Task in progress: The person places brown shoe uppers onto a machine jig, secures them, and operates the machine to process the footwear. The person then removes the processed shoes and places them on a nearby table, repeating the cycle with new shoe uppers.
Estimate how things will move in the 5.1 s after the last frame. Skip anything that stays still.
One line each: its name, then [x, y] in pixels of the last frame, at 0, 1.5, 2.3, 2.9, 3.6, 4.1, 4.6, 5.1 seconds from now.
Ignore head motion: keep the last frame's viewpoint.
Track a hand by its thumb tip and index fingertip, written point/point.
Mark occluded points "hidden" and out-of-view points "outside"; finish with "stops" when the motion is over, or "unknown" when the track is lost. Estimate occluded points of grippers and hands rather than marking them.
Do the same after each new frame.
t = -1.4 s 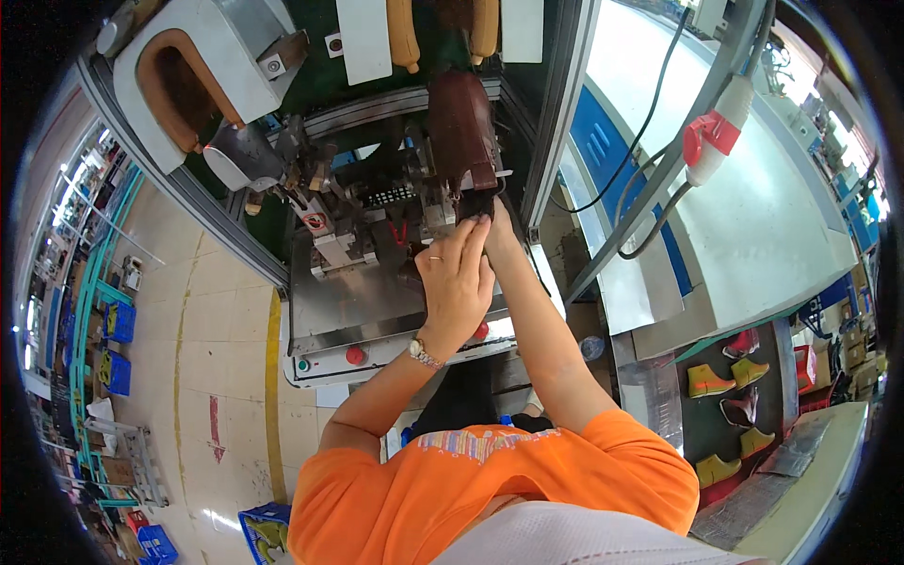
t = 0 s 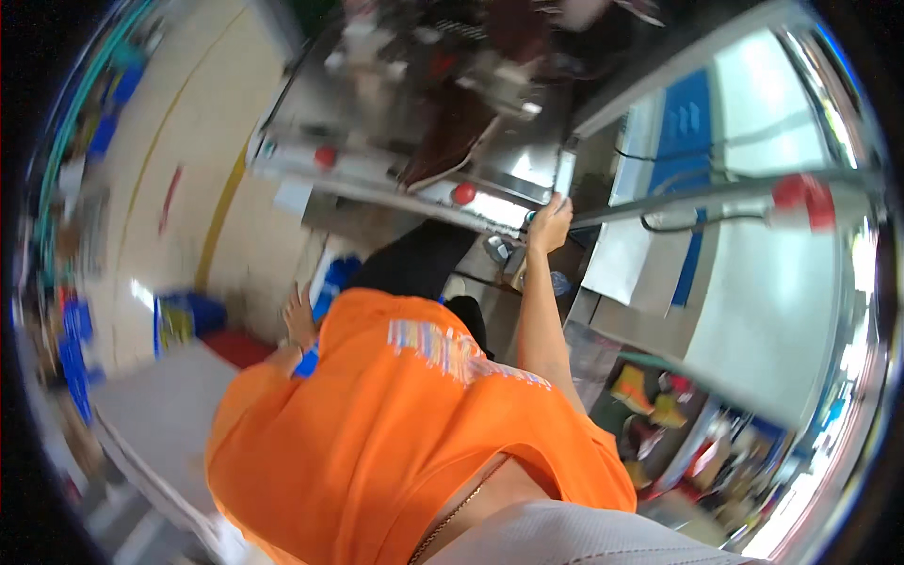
brown leather boot upper: [520, 28] [520, 28] [520, 28] [520, 28] outside outside outside outside
stool with blue cartoon cushion: [333, 290] [365, 412] [424, 442] [385, 454] hidden hidden hidden hidden
left hand: [329, 314]/[309, 282] [332, 438]/[314, 423] [415, 476]/[408, 474] [368, 454]/[368, 456] [345, 206]/[351, 185] [552, 99]/[579, 62] [538, 96]/[563, 57] [531, 99]/[559, 62]
right hand: [560, 196]/[568, 200] [581, 195]/[584, 195] [594, 177]/[603, 193] [587, 190]/[587, 195] [562, 78]/[545, 72] [562, 74]/[546, 56] [539, 58]/[529, 46] [545, 64]/[534, 57]

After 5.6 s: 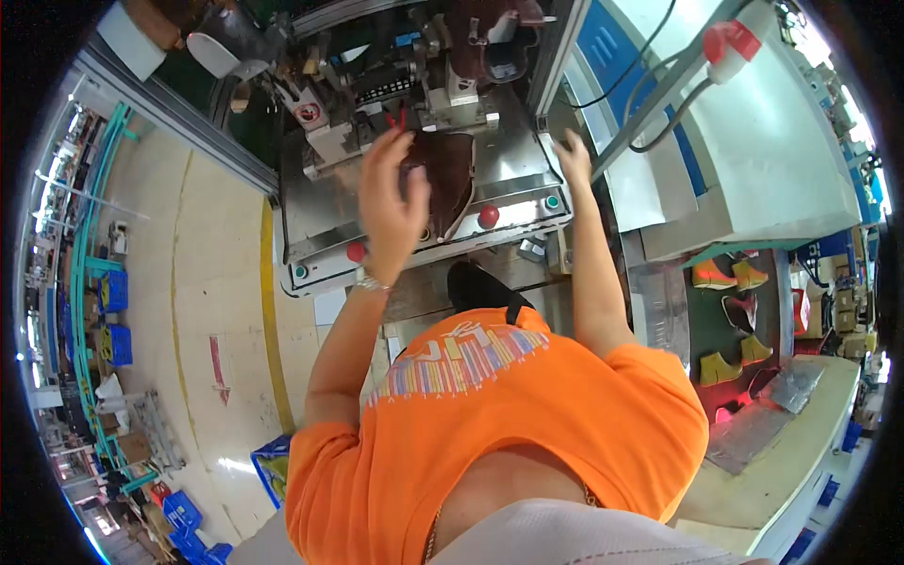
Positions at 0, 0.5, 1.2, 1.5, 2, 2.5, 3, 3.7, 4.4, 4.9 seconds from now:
brown leather boot upper: [445, 172] [445, 172] [353, 189] [278, 131] [241, 68] [242, 55] [213, 59] [234, 46] [219, 49] [216, 64]
left hand: [417, 173]/[408, 140] [401, 257]/[395, 239] [289, 195]/[302, 176] [214, 125]/[222, 112] [207, 59]/[212, 53] [211, 40]/[216, 33] [230, 116]/[222, 93] [258, 130]/[249, 91] [265, 142]/[247, 98] [288, 272]/[263, 258]
right hand: [546, 148]/[558, 136] [553, 187]/[577, 171] [377, 133]/[354, 126] [310, 64]/[301, 55] [273, 23]/[271, 17] [275, 4]/outside [314, 97]/[316, 101] [327, 93]/[319, 97] [329, 100]/[325, 104] [421, 142]/[420, 142]

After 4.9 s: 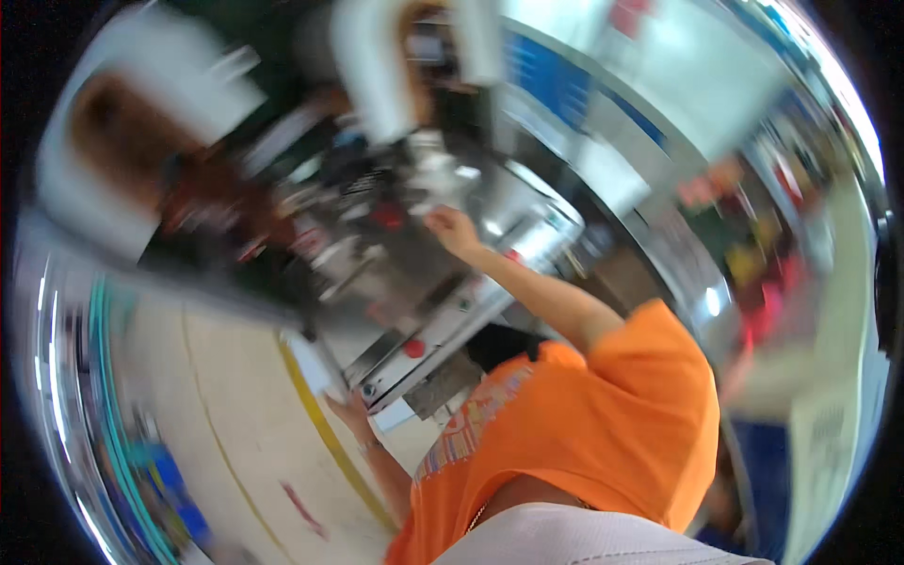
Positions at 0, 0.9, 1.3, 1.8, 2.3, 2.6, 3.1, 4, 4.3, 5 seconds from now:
brown leather boot upper: [428, 56] [428, 56] [428, 56] [428, 56] [428, 56] [428, 56] [428, 56] [428, 56] [428, 56] [480, 81]
brown leather boot upper: [746, 219] [746, 219] [746, 219] [743, 209] [753, 220] [746, 239] [470, 265] [453, 263] stops
left hand: [354, 386]/[324, 381] [415, 349]/[426, 356] [539, 285]/[538, 279] [582, 305]/[583, 296] [586, 298]/[588, 287] [604, 290]/[603, 296] [430, 304]/[436, 302] [427, 306]/[434, 309] [430, 294]/[448, 298] [492, 273]/[467, 246]
right hand: [431, 219]/[429, 219] [605, 251]/[603, 248] [712, 253]/[714, 249] [726, 203]/[725, 204] [770, 222]/[760, 216] [769, 248]/[736, 240] [535, 276]/[516, 258] [547, 160]/[545, 159] [528, 65]/[531, 51] [524, 65]/[517, 49]

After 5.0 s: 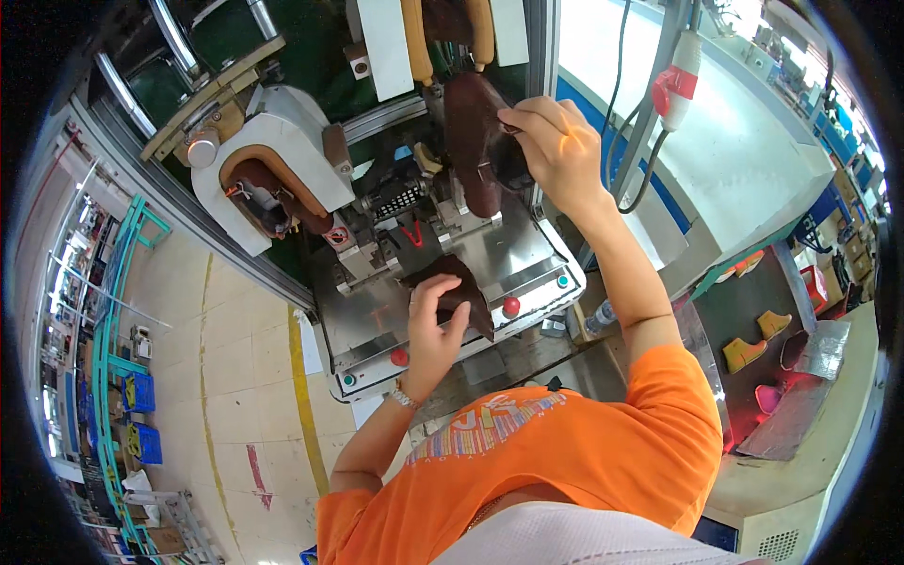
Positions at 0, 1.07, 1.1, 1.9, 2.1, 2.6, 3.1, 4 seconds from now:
brown leather boot upper: [477, 138] [709, 343] [729, 340] [768, 289] [775, 278] stops
left hand: [469, 304]/[451, 275] [573, 347]/[575, 353] [569, 342]/[571, 347] [443, 338]/[442, 329] [430, 346]/[425, 339] [386, 352]/[383, 345] [392, 288]/[393, 268] [307, 322]/[301, 309]
right hand: [522, 128]/[514, 114] [722, 323]/[722, 328] [739, 312]/[738, 319] [561, 299]/[556, 292] [491, 266]/[489, 265] [448, 266]/[447, 264] [472, 262]/[445, 252] [359, 198]/[348, 183]

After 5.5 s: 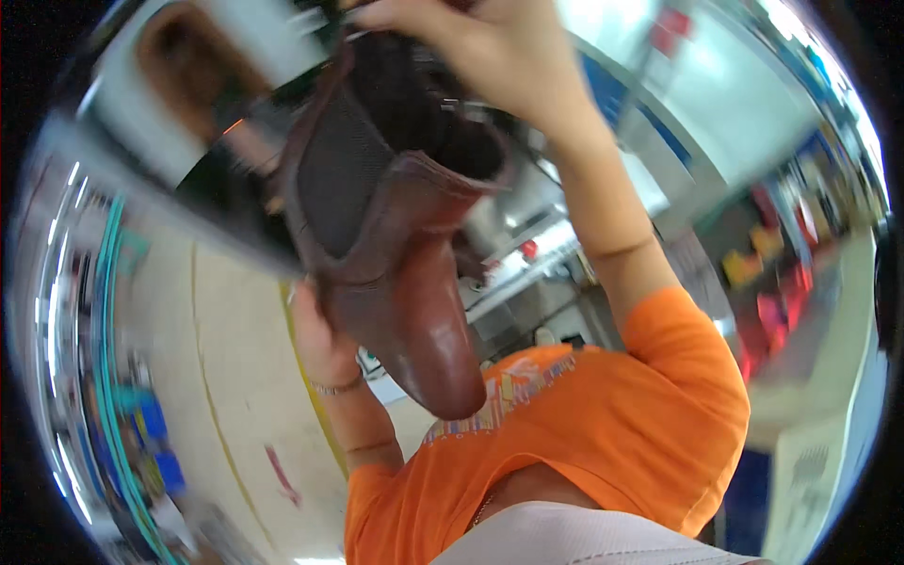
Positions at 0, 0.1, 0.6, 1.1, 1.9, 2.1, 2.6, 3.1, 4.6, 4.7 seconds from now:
brown leather boot upper: [395, 226] [456, 204] [658, 295] [733, 251] [723, 220] [723, 220] [723, 220] [723, 220] hidden hidden
left hand: [301, 277]/[333, 235] [383, 236]/[410, 202] [662, 278]/[663, 266] [682, 293]/[687, 273] [507, 361]/[508, 353] [541, 352]/[535, 352] [712, 164]/[715, 134] [707, 161]/[709, 132] [707, 185]/[714, 155] [709, 187]/[717, 157]
right hand: [382, 17]/outside [499, 30]/[492, 11] [667, 322]/[662, 305] [733, 256]/[740, 264] [704, 251]/[714, 255] [697, 268]/[706, 267] [712, 340]/[717, 337] [716, 338]/[720, 338] [700, 194]/[699, 189] [700, 196]/[699, 190]

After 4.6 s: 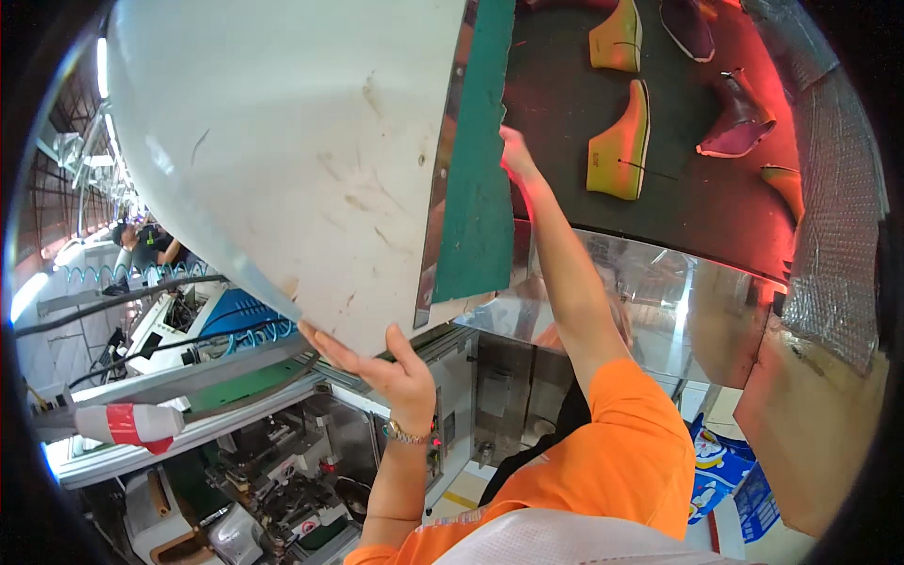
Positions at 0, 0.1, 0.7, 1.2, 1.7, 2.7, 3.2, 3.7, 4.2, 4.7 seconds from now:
brown leather boot upper: [353, 497] [353, 497] [353, 497] [364, 498] outside outside [255, 538] [257, 519] [255, 502] [245, 479]
left hand: [390, 327]/[314, 331] [395, 322]/[318, 324] [436, 490]/[441, 488] [426, 534]/[423, 528] outside outside outside outside outside [410, 537]/[397, 544]
right hand: [488, 134]/[481, 126] [492, 132]/[483, 125] [483, 416]/[478, 413] [347, 487]/[357, 475] outside [276, 527]/[271, 516] [290, 501]/[294, 507] [295, 501]/[297, 504] [296, 502]/[298, 506] [344, 455]/[342, 449]

